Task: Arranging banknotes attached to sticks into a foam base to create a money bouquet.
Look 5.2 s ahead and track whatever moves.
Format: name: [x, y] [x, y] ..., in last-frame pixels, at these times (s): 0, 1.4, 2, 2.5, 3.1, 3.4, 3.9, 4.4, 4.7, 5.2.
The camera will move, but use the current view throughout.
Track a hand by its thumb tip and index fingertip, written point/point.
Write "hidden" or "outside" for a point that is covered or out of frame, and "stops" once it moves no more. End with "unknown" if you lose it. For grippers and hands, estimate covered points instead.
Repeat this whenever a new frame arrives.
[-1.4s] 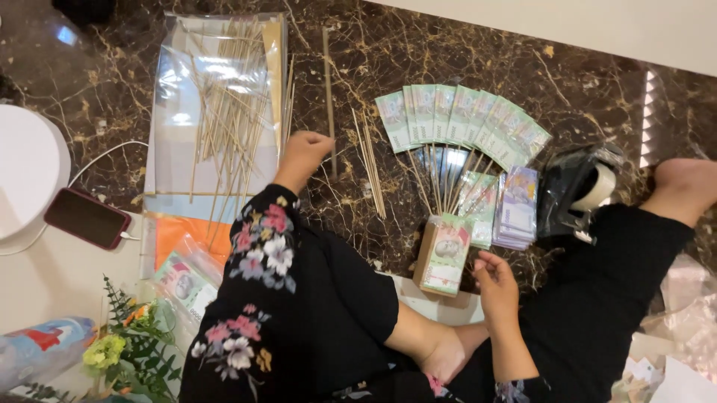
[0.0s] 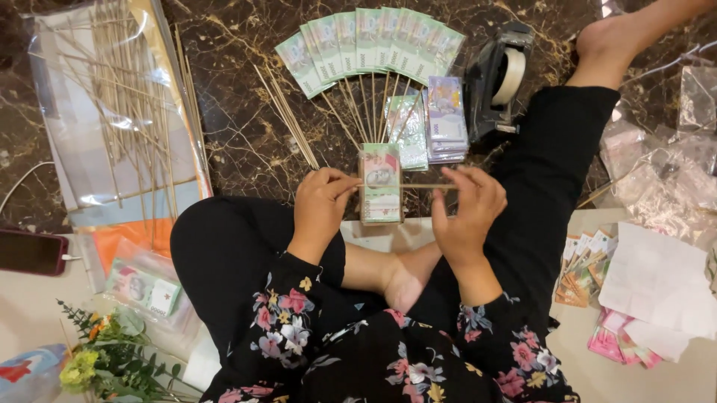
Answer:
green banknote in clear sleeve: [381, 181] [392, 186] [387, 186] [415, 173] [383, 189] [385, 168] [389, 161] [374, 161] [353, 152] [350, 153]
thin wooden stick: [412, 186] [434, 161] [432, 163] [447, 159] [441, 152] [453, 161] [451, 173] [385, 165] [382, 199] [381, 220]
left hand: [354, 184]/[361, 180] [365, 184]/[374, 193] [366, 181]/[370, 192] [396, 199]/[386, 175] [352, 176]/[348, 152] [377, 189]/[367, 168] [373, 188]/[360, 160] [375, 190]/[370, 167] [352, 179]/[348, 156] [351, 179]/[345, 152]
right hand: [431, 189]/[439, 171] [436, 183]/[413, 181] [410, 198]/[409, 183] [410, 200]/[416, 186] [413, 199]/[418, 189] [407, 199]/[413, 192] [410, 196]/[418, 192] [375, 219]/[380, 199] [408, 233]/[390, 242] [397, 249]/[384, 259]

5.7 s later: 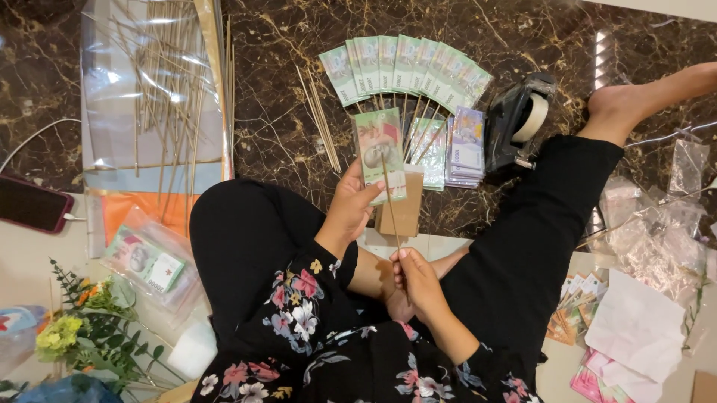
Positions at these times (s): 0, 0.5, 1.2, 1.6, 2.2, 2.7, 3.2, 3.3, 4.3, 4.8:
left hand: [384, 183]/[373, 151] [384, 188]/[378, 159] [385, 188]/[378, 159] [394, 196]/[381, 160] [395, 198]/[382, 159] [395, 197]/[381, 160] [394, 197]/[379, 160] stops
right hand: [404, 251]/[391, 259] [404, 249]/[391, 257] [400, 250]/[390, 256] [399, 250]/[390, 256] [398, 250]/[389, 257] [398, 250]/[388, 256] [397, 250]/[387, 256] [396, 249]/[387, 256] [533, 142]/[533, 139] [527, 139]/[536, 139]

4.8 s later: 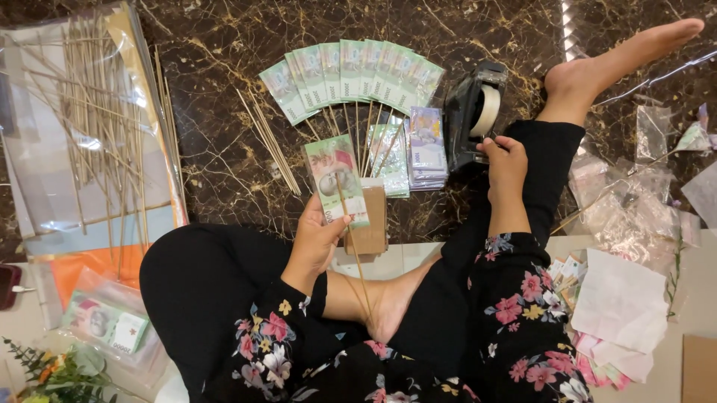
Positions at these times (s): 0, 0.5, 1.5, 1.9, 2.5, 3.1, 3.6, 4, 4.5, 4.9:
green banknote in clear sleeve: [337, 182] [336, 184] [340, 184] [342, 184] [345, 185] [347, 185] stops
left hand: [351, 220]/[334, 184] [352, 220]/[332, 183] [354, 220]/[334, 182] [356, 221]/[336, 183] [355, 222]/[336, 185] [358, 223]/[340, 185] [363, 224]/[349, 187] [363, 223]/[349, 187] [364, 225]/[354, 196] [363, 226]/[357, 202]
right hand: [488, 137]/[498, 135] [494, 144]/[511, 141] [488, 173]/[501, 168] [483, 173]/[496, 168] [488, 177]/[497, 169] [462, 191]/[465, 190] [423, 200]/[420, 198] [371, 230]/[363, 210] [370, 224]/[355, 195] [374, 220]/[363, 191]

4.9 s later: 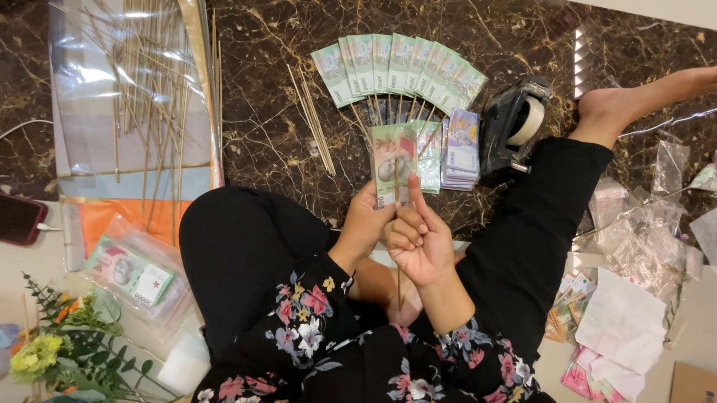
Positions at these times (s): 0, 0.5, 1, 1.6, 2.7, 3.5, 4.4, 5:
thin wooden stick: [398, 231] [398, 231] [398, 235] [396, 236] [400, 239] [402, 241] [395, 242] [402, 246]
left hand: [401, 207]/[397, 183] [402, 208]/[397, 182] [403, 206]/[400, 183] [402, 206]/[399, 184] [405, 210]/[386, 166] [406, 211]/[411, 185] [402, 212]/[406, 185] [408, 216]/[404, 168]
right hand: [419, 199]/[410, 170] [418, 200]/[410, 171] [405, 206]/[412, 172] [407, 207]/[406, 179] [401, 207]/[410, 180] [410, 204]/[416, 177] [410, 203]/[433, 172] [415, 201]/[426, 179]

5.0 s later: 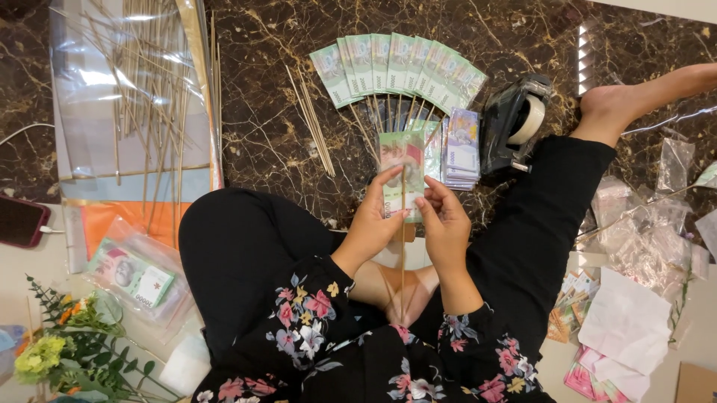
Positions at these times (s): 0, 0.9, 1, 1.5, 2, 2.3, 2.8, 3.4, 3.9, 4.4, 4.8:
green banknote in clear sleeve: [402, 176] [386, 165] [386, 165] [386, 166] [380, 169] [379, 170] [379, 169] [414, 163] [420, 164] stops
thin wooden stick: [403, 245] [397, 232] [397, 232] [396, 232] [393, 234] [392, 235] [392, 234] [407, 234] stops
left hand: [409, 215]/[404, 166] [398, 205]/[385, 155] [394, 198]/[381, 152] [389, 188]/[378, 157] [381, 181]/[384, 175] [381, 182]/[385, 175] [382, 181]/[384, 175] [415, 176]/[414, 161] [419, 177]/[418, 163] [420, 176]/[418, 173] [420, 175]/[418, 170]
right hand: [416, 200]/[427, 178] [393, 232]/[400, 222] [392, 232]/[400, 222] [390, 232]/[398, 222] [386, 235]/[395, 224] [386, 236]/[395, 224] [384, 233]/[398, 218] [413, 168]/[417, 161] [424, 166]/[424, 167] stops

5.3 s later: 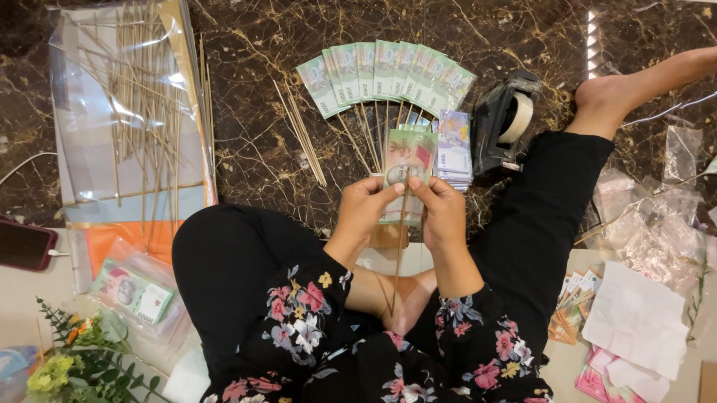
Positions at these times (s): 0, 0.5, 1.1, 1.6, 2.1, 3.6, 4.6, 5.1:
green banknote in clear sleeve: [408, 176] [397, 172] [378, 127] [345, 151] [330, 175] [282, 85] [272, 106] [220, 86]
thin wooden stick: [400, 245] [398, 239] [394, 209] [373, 220] [365, 233] [323, 163] [328, 175] [310, 162]
cardboard-wrapped foam base with banknote fan: [390, 229] [390, 229] [390, 229] [390, 229] [390, 229] [385, 207] stops
left hand: [402, 187]/[398, 186] [380, 177]/[385, 177] [326, 161]/[332, 146] [354, 167]/[349, 156] [316, 144]/[330, 154] [340, 194]/[340, 181] [350, 197]/[356, 191] [338, 181]/[337, 169]
right hand: [414, 178]/[415, 187] [433, 170]/[413, 171] [397, 260]/[393, 252] [388, 274]/[381, 263] [384, 282]/[378, 274] [367, 213]/[403, 187] [381, 221]/[401, 181] [381, 230]/[401, 185]

